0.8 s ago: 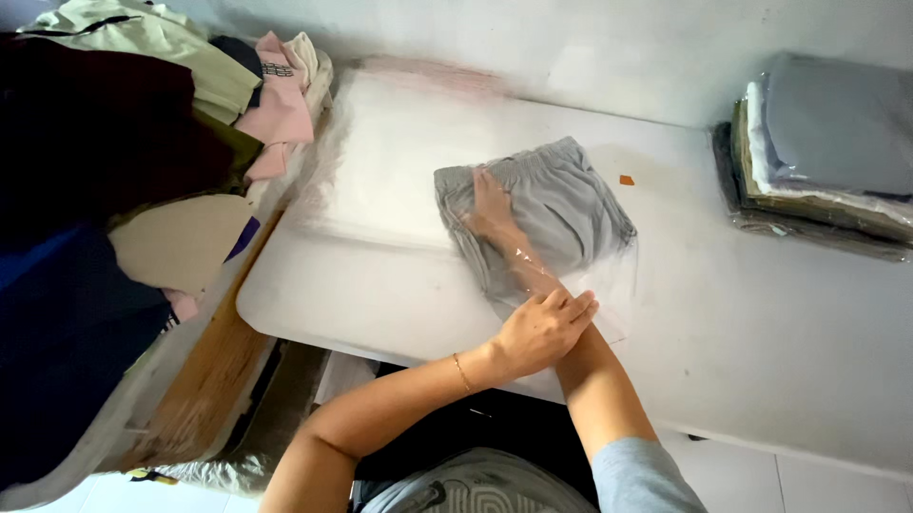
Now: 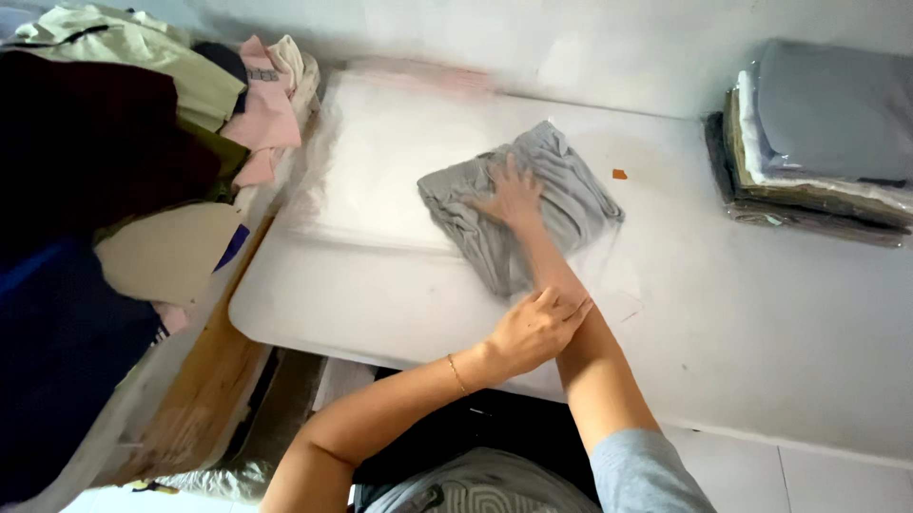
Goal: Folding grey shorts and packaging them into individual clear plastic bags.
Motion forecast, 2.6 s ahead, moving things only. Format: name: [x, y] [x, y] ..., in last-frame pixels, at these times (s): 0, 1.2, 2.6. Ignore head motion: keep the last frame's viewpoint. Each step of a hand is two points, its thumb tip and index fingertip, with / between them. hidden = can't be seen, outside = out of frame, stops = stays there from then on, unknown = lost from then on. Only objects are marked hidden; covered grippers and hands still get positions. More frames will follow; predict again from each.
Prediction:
folded grey shorts: [522, 204] [539, 213] [541, 225]
clear plastic bag: [536, 231] [549, 242] [552, 254]
left hand: [565, 318]/[582, 312] [583, 345]/[546, 287] [498, 328]/[491, 327]
right hand: [459, 200]/[492, 164] [572, 232]/[627, 219] [612, 232]/[634, 235]

